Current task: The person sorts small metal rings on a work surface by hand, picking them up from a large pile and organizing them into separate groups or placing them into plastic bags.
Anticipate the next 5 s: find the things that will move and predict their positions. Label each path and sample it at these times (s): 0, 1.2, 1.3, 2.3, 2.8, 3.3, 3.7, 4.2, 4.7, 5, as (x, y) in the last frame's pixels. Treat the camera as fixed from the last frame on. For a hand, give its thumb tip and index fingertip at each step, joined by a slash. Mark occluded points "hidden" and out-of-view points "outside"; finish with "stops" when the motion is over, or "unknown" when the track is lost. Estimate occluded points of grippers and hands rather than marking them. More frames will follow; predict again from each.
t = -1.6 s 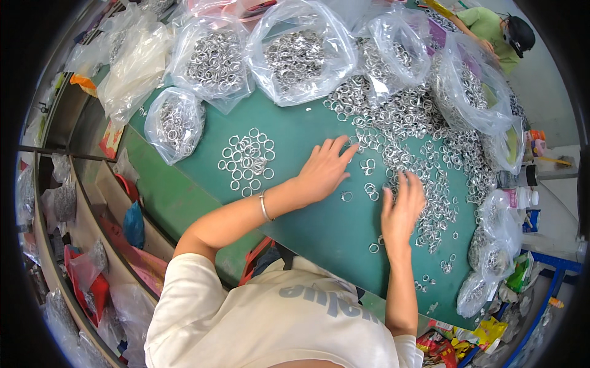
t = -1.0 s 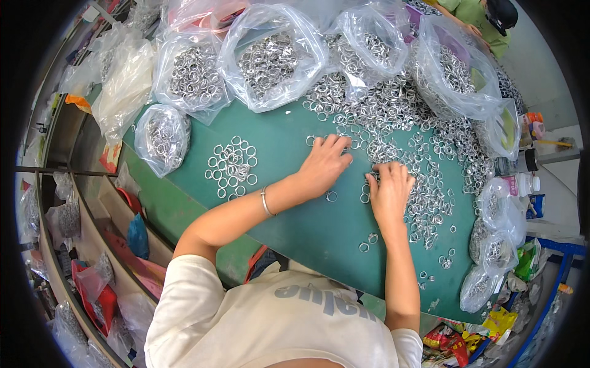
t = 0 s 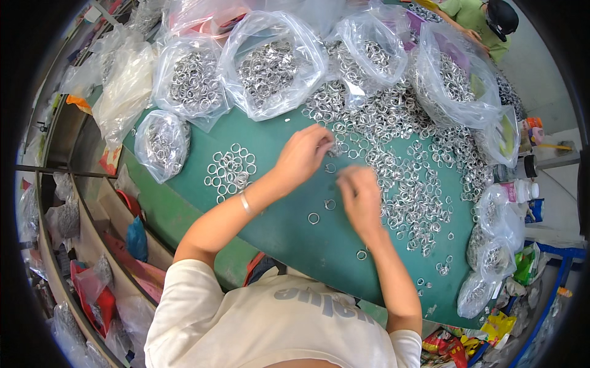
silver metal ring: hidden hidden (293, 201) (333, 196) (489, 180) hidden hidden hidden hidden hidden
left hand: (330, 146)/(332, 141) (280, 213)/(296, 191) (277, 212)/(291, 187) (323, 197)/(327, 190) (317, 183)/(322, 174) (306, 191)/(311, 181) (318, 177)/(325, 160) (336, 195)/(347, 171) (331, 187)/(340, 167) (339, 177)/(350, 163)
right hand: (339, 185)/(339, 178) (297, 212)/(300, 203) (296, 205)/(297, 197) (339, 200)/(336, 187) (476, 152)/(481, 143) (470, 99)/(468, 88) (333, 181)/(337, 150) (373, 193)/(384, 172) (364, 218)/(370, 198) (387, 202)/(392, 198)

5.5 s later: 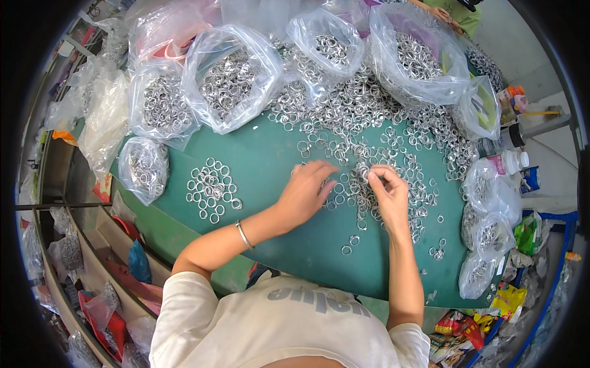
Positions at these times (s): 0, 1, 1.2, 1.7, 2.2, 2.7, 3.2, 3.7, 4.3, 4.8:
silver ring with wide face: (362, 170) (347, 197) (349, 196) (341, 195) (347, 202) (346, 205) (334, 201) hidden hidden hidden
silver metal ring: hidden hidden hidden (351, 197) (351, 201) (350, 205) (346, 224) hidden hidden hidden
left hand: (334, 186)/(340, 170) (342, 195)/(343, 191) (342, 196)/(345, 192) (341, 204)/(346, 192) (341, 209)/(342, 201) (337, 209)/(337, 209) (334, 209)/(329, 206) (335, 176)/(344, 155) (344, 163)/(347, 158) (344, 171)/(354, 161)
right hand: (365, 176)/(364, 175) (351, 200)/(348, 187) (350, 204)/(348, 194) (350, 204)/(350, 193) (350, 202)/(351, 197) (356, 208)/(351, 207) (349, 227)/(347, 223) (364, 187)/(372, 173) (364, 169)/(371, 164) (382, 179)/(382, 170)

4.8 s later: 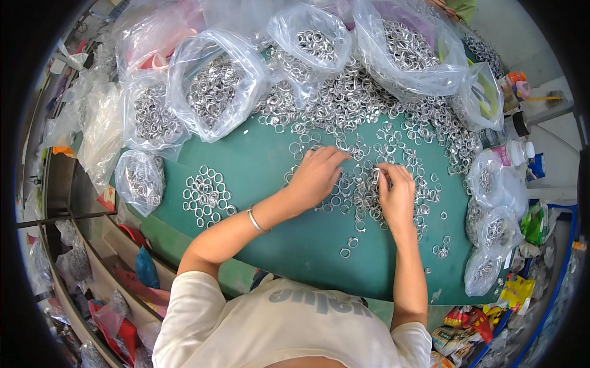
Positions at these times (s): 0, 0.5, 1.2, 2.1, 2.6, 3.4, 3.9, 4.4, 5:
silver metal ring: hidden (359, 182) (342, 199) (316, 204) (311, 187) (325, 181) (333, 192) (316, 191) hidden
silver metal ring: hidden hidden hidden hidden (367, 181) (352, 173) (340, 188) (452, 163) hidden
left hand: (338, 171)/(348, 160) (357, 192)/(362, 178) (339, 207)/(338, 204) (312, 208)/(324, 200) (306, 198)/(312, 187) (322, 179)/(330, 181) (329, 193)/(338, 188) (314, 191)/(323, 185) (321, 196)/(338, 192)
right hand: (379, 177)/(379, 168) (378, 190)/(381, 182) (381, 166)/(383, 166) (361, 169)/(367, 137) (369, 193)/(373, 187) (355, 180)/(354, 171) (347, 188)/(340, 190) (449, 153)/(447, 151) (359, 193)/(343, 177)

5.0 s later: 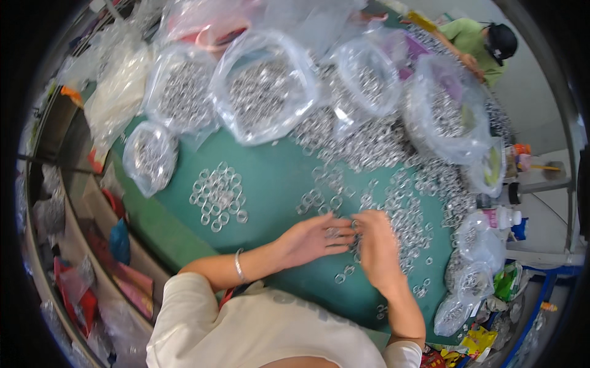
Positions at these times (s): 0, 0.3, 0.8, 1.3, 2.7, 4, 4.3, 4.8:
small bunch of silver rings: hidden hidden hidden hidden hidden (350, 212) (345, 213) (341, 202)
left hand: (332, 221)/(347, 220) (302, 228)/(314, 220) (280, 222)/(282, 201) (279, 202)/(284, 189) (273, 209)/(280, 193) (336, 210)/(347, 199) (339, 225)/(347, 215) (337, 203)/(346, 195)
right hand: (371, 226)/(362, 210) (357, 239)/(355, 227) (327, 220)/(331, 212) (279, 234)/(280, 230) (349, 211)/(349, 201) (368, 237)/(375, 225) (375, 228)/(381, 225) (367, 217)/(369, 213)

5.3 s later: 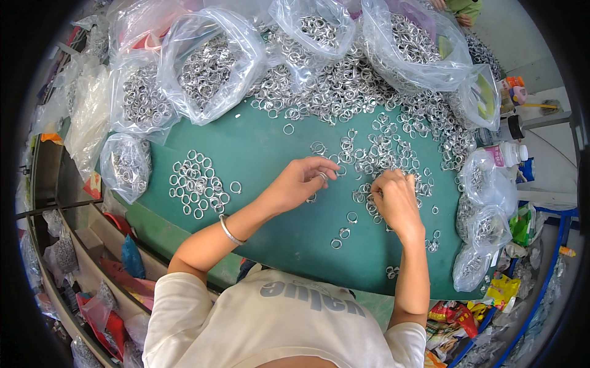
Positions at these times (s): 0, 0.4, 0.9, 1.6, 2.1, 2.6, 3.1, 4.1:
handful of silver rings: hidden hidden hidden (312, 164) (324, 152) (316, 157) (309, 167) hidden
left hand: (322, 176)/(336, 169) (329, 183)/(340, 178) (319, 185)/(329, 173) (297, 199)/(306, 195) (324, 173)/(328, 162) (314, 159)/(324, 156) (243, 197)/(249, 181) (313, 195)/(332, 158)
right hand: (375, 189)/(376, 187) (366, 181)/(368, 180) (475, 18)/(477, 12) (343, 213)/(350, 190) (365, 160)/(368, 155) (358, 167)/(363, 145) (329, 206)/(334, 186) (328, 206)/(330, 180)

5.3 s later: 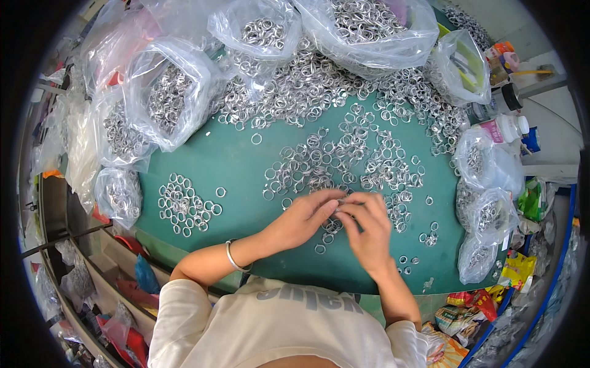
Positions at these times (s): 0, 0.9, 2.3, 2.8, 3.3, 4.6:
cluster of silver rings: (337, 204) (328, 211) (332, 227) stops
left hand: (334, 205)/(342, 191) (331, 213)/(338, 195) (313, 196)/(324, 177) (329, 141)/(331, 125) (318, 155)/(322, 151) (311, 146)/(314, 143)
right hand: (345, 212)/(347, 205) (335, 217)/(336, 208) (344, 178)/(348, 153) (355, 150)/(357, 133) (364, 136)/(370, 121) (347, 163)/(347, 153)

